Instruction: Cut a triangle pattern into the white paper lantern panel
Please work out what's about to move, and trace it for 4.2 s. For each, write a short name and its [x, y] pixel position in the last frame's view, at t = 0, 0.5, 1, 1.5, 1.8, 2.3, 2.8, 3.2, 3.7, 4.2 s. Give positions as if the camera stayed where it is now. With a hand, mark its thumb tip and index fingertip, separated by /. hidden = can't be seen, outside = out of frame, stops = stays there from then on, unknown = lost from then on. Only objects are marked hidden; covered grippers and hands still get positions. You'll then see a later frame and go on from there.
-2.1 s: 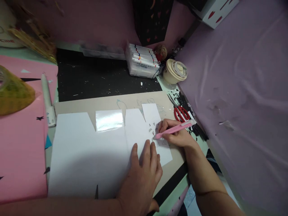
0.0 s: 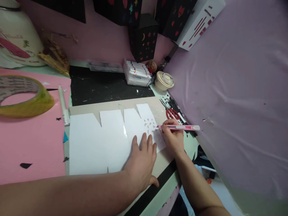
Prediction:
pink pen-style craft knife: [178, 127] [171, 134] [170, 135] [170, 136] [169, 138] [169, 139] [169, 141] [170, 142] [171, 141] [170, 138]
right hand: [163, 125]/[164, 127] [159, 129]/[160, 133] [157, 129]/[159, 133] [157, 130]/[158, 133] [155, 130]/[156, 132] [155, 131]/[158, 134] [155, 132]/[159, 135] [156, 133]/[159, 137] [156, 132]/[159, 135] [156, 130]/[158, 133]

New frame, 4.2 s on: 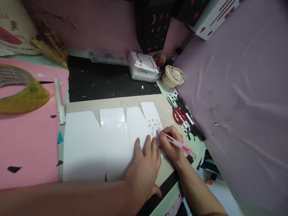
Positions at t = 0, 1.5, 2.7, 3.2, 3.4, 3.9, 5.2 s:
pink pen-style craft knife: [177, 143] [177, 148] [176, 144] [176, 146] [177, 147] [181, 144] [179, 131]
right hand: [161, 133]/[163, 137] [160, 136]/[165, 140] [160, 133]/[163, 137] [160, 135]/[164, 139] [160, 136]/[164, 140] [163, 134]/[166, 138] [163, 132]/[171, 133]

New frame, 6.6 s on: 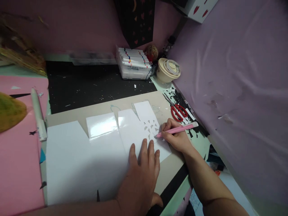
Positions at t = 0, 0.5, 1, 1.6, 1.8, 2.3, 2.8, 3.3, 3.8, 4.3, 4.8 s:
pink pen-style craft knife: [176, 130] [178, 130] [176, 131] [176, 131] [176, 130] [177, 130] [177, 132] [177, 130] [177, 131] [177, 130] [182, 130]
right hand: [161, 133]/[170, 133] [163, 133]/[171, 133] [161, 134]/[169, 135] [161, 134]/[170, 135] [161, 134]/[170, 134] [162, 133]/[171, 133] [161, 134]/[170, 135] [162, 133]/[170, 134] [160, 135]/[170, 135] [162, 133]/[170, 134] [166, 130]/[172, 132]

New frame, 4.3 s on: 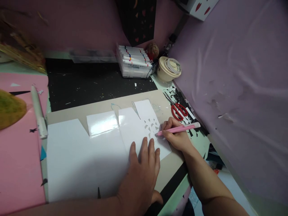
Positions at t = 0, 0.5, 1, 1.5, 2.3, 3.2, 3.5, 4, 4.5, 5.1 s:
pink pen-style craft knife: [178, 129] [183, 128] [179, 133] [178, 135] [176, 142] [179, 142] [179, 139] [178, 139] [177, 142] [180, 142]
right hand: [162, 132]/[171, 133] [166, 129]/[172, 130] [161, 128]/[164, 132] [159, 130]/[164, 134] [157, 134]/[161, 136] [159, 135]/[164, 138] stops

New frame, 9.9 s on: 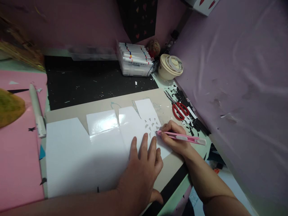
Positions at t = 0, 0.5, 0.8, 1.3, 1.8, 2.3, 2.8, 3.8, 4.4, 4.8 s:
pink pen-style craft knife: [181, 137] [180, 129] [179, 126] [181, 127] [179, 129] [183, 129] [176, 139] [186, 132] [183, 125] [185, 126]
right hand: [160, 133]/[166, 135] [160, 130]/[165, 132] [160, 129]/[164, 131] [162, 129]/[167, 131] [159, 129]/[164, 130] [163, 128]/[167, 130] [159, 133]/[156, 132] [171, 122]/[164, 119] [174, 125]/[167, 125] [177, 123]/[166, 125]

